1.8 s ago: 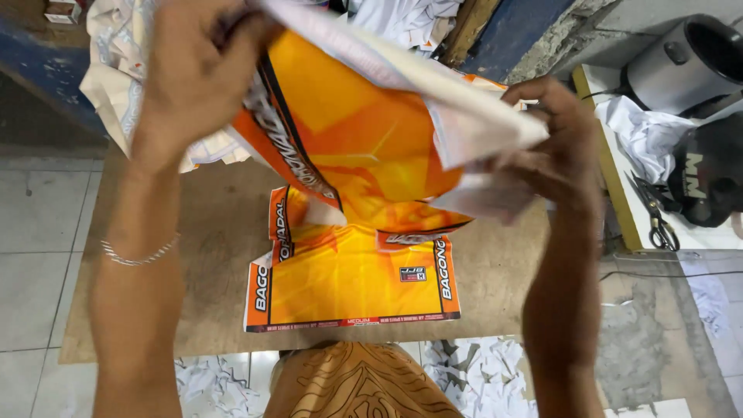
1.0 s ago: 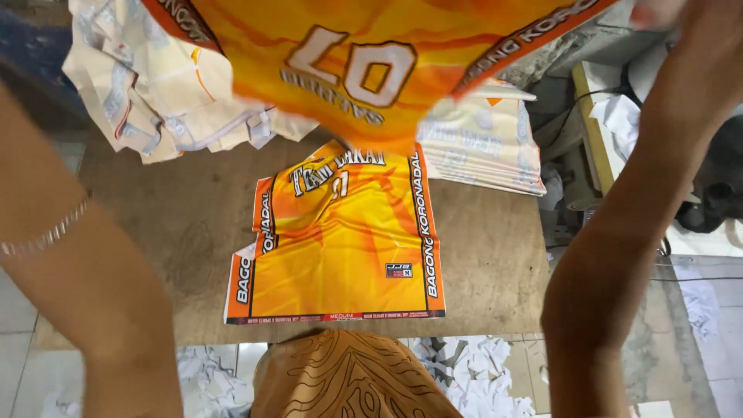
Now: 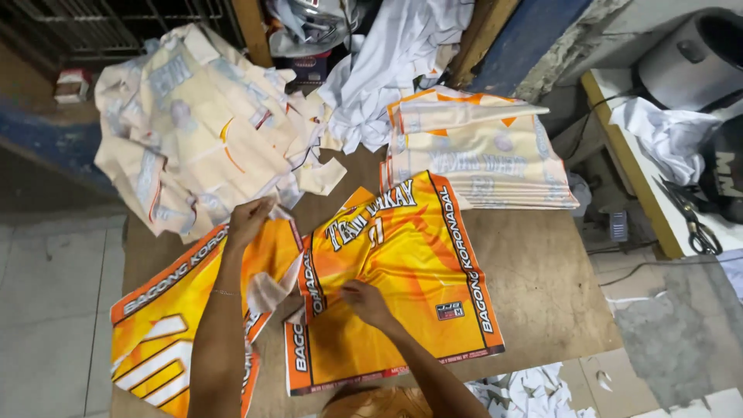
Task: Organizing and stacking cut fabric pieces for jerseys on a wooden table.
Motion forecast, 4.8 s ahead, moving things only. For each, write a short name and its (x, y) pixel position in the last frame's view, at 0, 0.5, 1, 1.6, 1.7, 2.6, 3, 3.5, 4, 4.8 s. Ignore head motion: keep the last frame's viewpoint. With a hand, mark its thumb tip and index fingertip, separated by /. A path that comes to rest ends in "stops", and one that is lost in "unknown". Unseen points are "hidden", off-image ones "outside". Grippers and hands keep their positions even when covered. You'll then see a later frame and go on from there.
orange jersey front panel numbered 07: (389, 284) (389, 284) (389, 284) (389, 284) (389, 284) (389, 284) (389, 284) (386, 304) (234, 282) (227, 270)
orange jersey front panel with a 2: hidden (194, 119) (234, 159) (427, 321) (444, 346) (456, 231) (502, 224) (490, 232) (309, 315) (291, 320)
left hand: (280, 201)/(277, 198) (223, 154)/(208, 152) (289, 159)/(287, 166) (260, 329)/(301, 258) (241, 311)/(271, 236) (410, 318)/(385, 277) (379, 350)/(361, 295) (376, 309)/(375, 279) (240, 287)/(210, 287) (219, 138)/(225, 133)
right hand: (341, 293)/(339, 284) (386, 278)/(384, 279) (364, 263)/(373, 247) (586, 307)/(573, 272) (632, 314)/(621, 288) (483, 260)/(481, 258) (524, 265)/(541, 259) (495, 272)/(496, 274) (354, 320)/(350, 295) (387, 302)/(384, 306)

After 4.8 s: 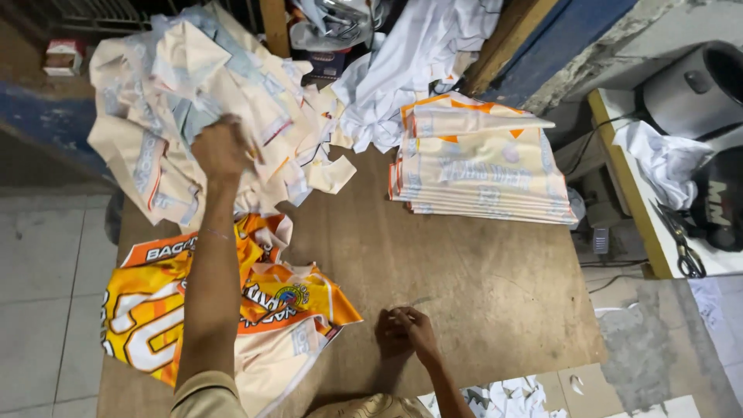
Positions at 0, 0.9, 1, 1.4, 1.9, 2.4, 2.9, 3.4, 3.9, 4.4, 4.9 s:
orange jersey front panel numbered 19: (209, 99) (513, 312) (541, 315) (511, 256) (471, 241) stops
black and green jersey front panel: (197, 110) (197, 110) (197, 110) (197, 110) (197, 110) (197, 110) (229, 95) (313, 238) (431, 286) (411, 227) (409, 230)
left hand: (232, 133)/(237, 128) (432, 257)/(421, 240) (430, 260)/(424, 246) (416, 178)/(404, 167) (413, 306)/(394, 276) (293, 181)/(282, 173) (242, 161)/(244, 155) (447, 273)/(459, 262) (335, 175)/(325, 174) (412, 277)/(399, 256) (351, 279)/(344, 278)
right hand: (395, 311)/(391, 314) (599, 282)/(584, 266) (621, 273)/(611, 254) (618, 166)/(632, 137) (471, 290)/(478, 264) (487, 312)/(497, 298) (454, 314)/(459, 297) (393, 270)/(398, 249) (519, 288)/(530, 268) (439, 267)/(453, 253) (497, 263)/(503, 255)

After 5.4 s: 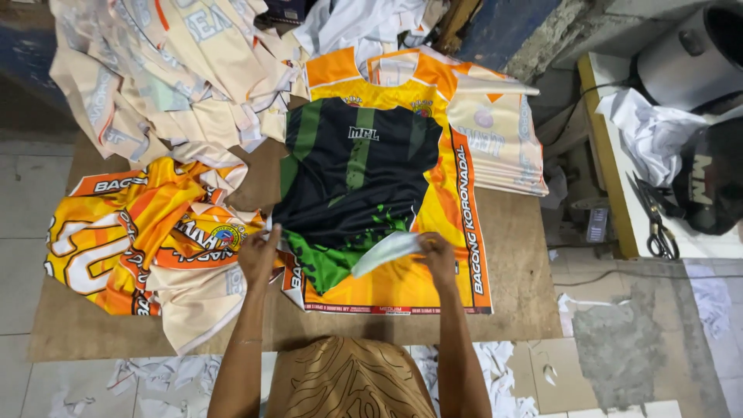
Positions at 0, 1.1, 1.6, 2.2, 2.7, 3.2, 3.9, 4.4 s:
black and green jersey front panel: (354, 192) (358, 129) (361, 177) (356, 203) stops
black and green jersey back panel: hidden hidden hidden (161, 84) (137, 15) (90, 30) (429, 151) (388, 66)
left hand: (280, 231)/(270, 233) (291, 183)/(268, 159) (278, 262)/(275, 242) (185, 100)/(183, 92) (117, 30)/(119, 28) outside (262, 83)/(261, 70) unknown
right hand: (420, 239)/(419, 234) (459, 221)/(459, 204) (447, 265)/(455, 250) (423, 277)/(441, 268) (389, 259)/(394, 250) (333, 234)/(338, 220) (618, 123)/(580, 141) (726, 34)/(710, 23)

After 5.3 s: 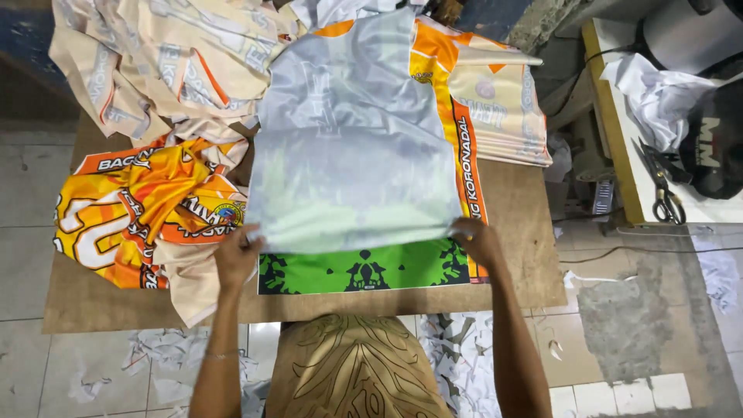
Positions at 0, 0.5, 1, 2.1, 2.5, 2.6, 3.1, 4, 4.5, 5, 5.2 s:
orange jersey front panel numbered 19: (462, 163) (462, 163) (462, 163) (462, 163) (462, 163) (462, 163) (462, 163) (462, 163) (462, 163) (366, 173) (356, 186)
black and green jersey front panel: (362, 269) (362, 269) (364, 180) (314, 164) (308, 163) (309, 160) (430, 240) (462, 48) (460, 60) stops
black and green jersey back panel: (354, 145) (355, 173) (360, 174) (338, 242) (335, 235) (337, 233) (431, 236) (454, 73) (451, 89) stops
left hand: (263, 242)/(257, 227) (276, 286)/(268, 286) (314, 261)/(288, 249) (250, 269)/(244, 267) (236, 273)/(236, 275) (240, 273)/(239, 271) (277, 177)/(276, 176) (372, 67)/(351, 63) (378, 231)/(355, 205) (329, 237)/(298, 210) (266, 162)/(264, 164)
right hand: (457, 232)/(451, 223) (448, 284)/(443, 272) (425, 288)/(423, 253) (428, 208)/(443, 203) (415, 210)/(425, 212) (425, 210)/(438, 219) (620, 197)/(640, 168) (557, 106)/(570, 99) (451, 226)/(461, 202) (416, 258)/(423, 223) (428, 266)/(433, 239)

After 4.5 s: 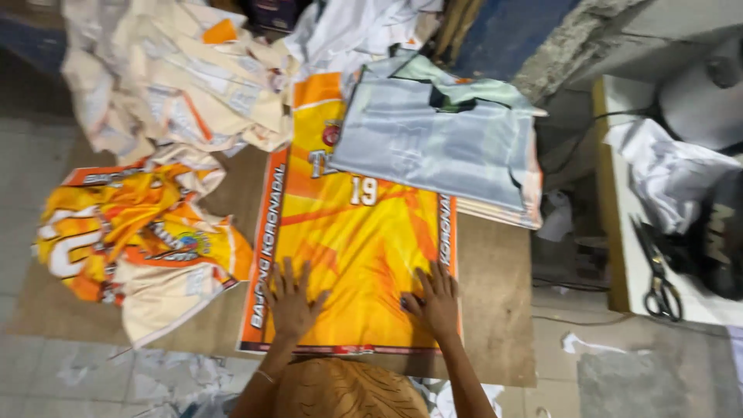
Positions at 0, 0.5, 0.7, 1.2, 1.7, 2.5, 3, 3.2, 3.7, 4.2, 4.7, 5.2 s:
orange jersey front panel numbered 19: (354, 232) (320, 250) (313, 254) (243, 385) stops
orange jersey back panel Revilla 19: (192, 87) (192, 87) (192, 87) (143, 113) (215, 245) (289, 166) (324, 226) (326, 228) (327, 218) (330, 202) (332, 210) (326, 219)
left hand: (325, 291)/(305, 261) (277, 288)/(252, 256) (228, 204)/(225, 205) (124, 146)/(130, 134) (175, 198)/(180, 206) (102, 190)/(118, 190) (246, 264)/(221, 236) (250, 277)/(248, 257) (270, 279)/(260, 237) (292, 309)/(293, 256) (273, 307)/(274, 295) (273, 316)/(271, 291)
right hand: (407, 294)/(420, 270) (364, 323)/(378, 286) (377, 333)/(389, 303) (327, 305)/(338, 288) (258, 227)/(259, 229) (487, 243)/(478, 258) (406, 281)/(425, 267) (407, 287)/(425, 269) (396, 291)/(421, 261) (371, 305)/(392, 260) (408, 317)/(415, 306) (421, 339)/(426, 334)

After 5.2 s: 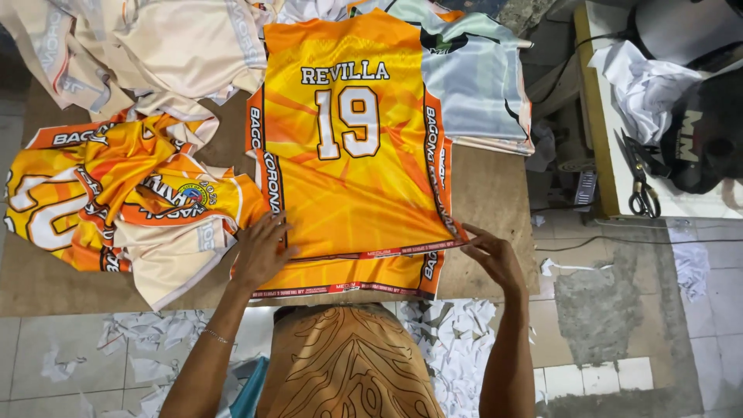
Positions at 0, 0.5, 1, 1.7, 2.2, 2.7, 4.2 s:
orange jersey front panel numbered 19: (346, 276) (346, 276) (346, 276) (346, 276) (346, 276) (346, 276) (401, 171)
orange jersey back panel Revilla 19: (351, 142) (358, 151) (386, 279) (335, 87) (333, 152) (339, 157) (353, 205)
left hand: (302, 251)/(296, 228) (312, 289)/(324, 280) (287, 236)/(274, 250) (479, 162)/(480, 138) (237, 170)/(234, 168) (279, 149)/(275, 140) (324, 263)/(322, 246)
right hand: (455, 247)/(457, 244) (462, 261)/(457, 260) (524, 234)/(521, 232) (323, 245)/(323, 231) (305, 310)/(311, 311) (367, 289)/(382, 292) (465, 215)/(464, 220)

